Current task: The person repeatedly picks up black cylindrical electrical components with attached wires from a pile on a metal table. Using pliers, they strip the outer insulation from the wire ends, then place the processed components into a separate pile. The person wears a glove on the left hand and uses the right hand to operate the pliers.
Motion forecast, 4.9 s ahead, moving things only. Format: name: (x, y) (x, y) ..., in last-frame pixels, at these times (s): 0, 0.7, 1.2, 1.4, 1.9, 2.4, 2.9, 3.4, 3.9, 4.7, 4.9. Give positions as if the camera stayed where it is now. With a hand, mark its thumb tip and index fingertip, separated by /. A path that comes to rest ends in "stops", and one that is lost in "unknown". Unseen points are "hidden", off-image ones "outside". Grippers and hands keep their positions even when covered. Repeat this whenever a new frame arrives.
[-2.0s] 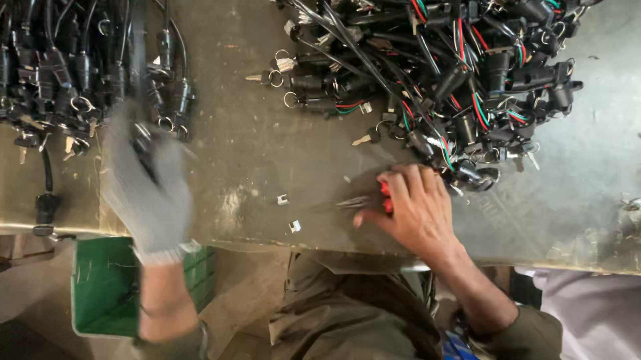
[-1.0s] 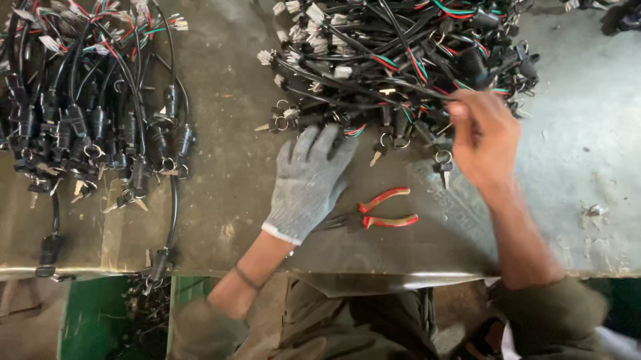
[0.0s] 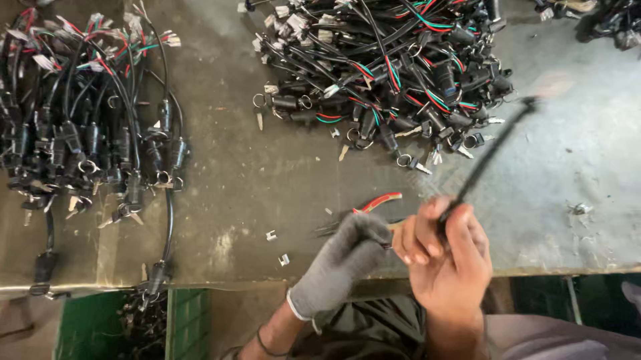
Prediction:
black key switch with cable: (459, 200) (325, 209) (441, 281) (447, 283) (355, 230) (333, 239) (316, 243) (314, 239) (312, 238) (332, 209) (324, 234)
left hand: (375, 247)/(381, 235) (319, 222)/(335, 213) (416, 305)/(424, 310) (420, 306)/(434, 296) (351, 240)/(364, 251) (344, 247)/(339, 227) (336, 251)/(325, 236) (337, 245)/(327, 231) (340, 240)/(329, 230) (343, 255)/(330, 217) (345, 264)/(349, 235)
right hand: (470, 215)/(433, 225) (345, 233)/(359, 234) (561, 270)/(475, 264) (579, 226)/(523, 267) (499, 163)/(475, 158) (364, 249)/(366, 215) (346, 251)/(342, 222) (348, 248)/(340, 219) (357, 251)/(346, 223) (355, 242)/(343, 238) (357, 255)/(347, 241)

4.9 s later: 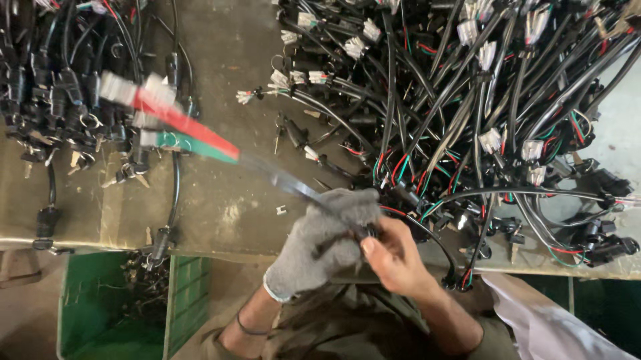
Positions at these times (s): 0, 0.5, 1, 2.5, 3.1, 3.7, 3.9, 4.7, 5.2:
red and yellow pliers: (352, 200) (352, 200) (352, 200) (370, 221) (349, 224) (352, 231) (352, 231) (358, 227) (364, 227)
black key switch with cable: (335, 212) (314, 231) (312, 189) (369, 210) (347, 228) (339, 223) (339, 223) (351, 228) (352, 224)
left hand: (357, 245)/(364, 216) (354, 270)/(357, 261) (318, 223)/(324, 191) (330, 236)/(344, 215) (314, 246)/(314, 205) (339, 266)/(310, 202) (343, 260)/(311, 206) (352, 259)/(327, 215) (331, 252)/(322, 206)
right hand: (367, 236)/(358, 221) (361, 263)/(344, 252) (338, 246)/(350, 217) (362, 225)/(358, 200) (346, 223)/(337, 198) (344, 236)/(332, 212) (343, 240)/(337, 218) (344, 233)/(346, 219) (339, 217)/(367, 221)

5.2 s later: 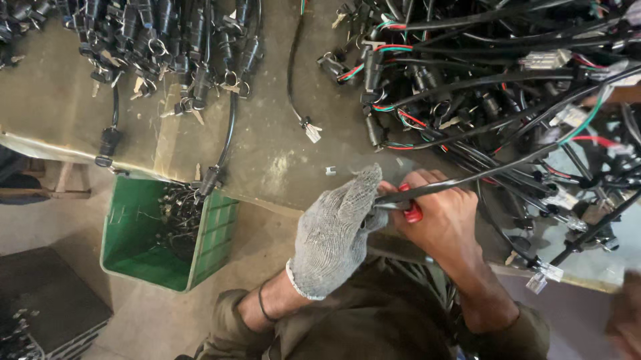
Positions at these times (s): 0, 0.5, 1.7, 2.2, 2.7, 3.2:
red and yellow pliers: (407, 204) (403, 205) (388, 174) stops
black key switch with cable: (396, 198) (394, 206) (227, 86) stops
tangled heap of wired switches: (496, 90) (496, 90) (547, 44) (556, 67) (568, 51) (551, 56)
black cable with white connector: (596, 228) (596, 228) (596, 228) (596, 228) outside (628, 29)
left hand: (370, 221)/(373, 173) (384, 234)/(391, 179) (433, 144)/(471, 31) (426, 111)/(478, 66) (429, 136)/(470, 72) (424, 113)/(474, 78)
right hand: (382, 189)/(411, 198) (387, 203)/(393, 189) (501, 128)/(517, 101) outside outside (554, 109)/outside

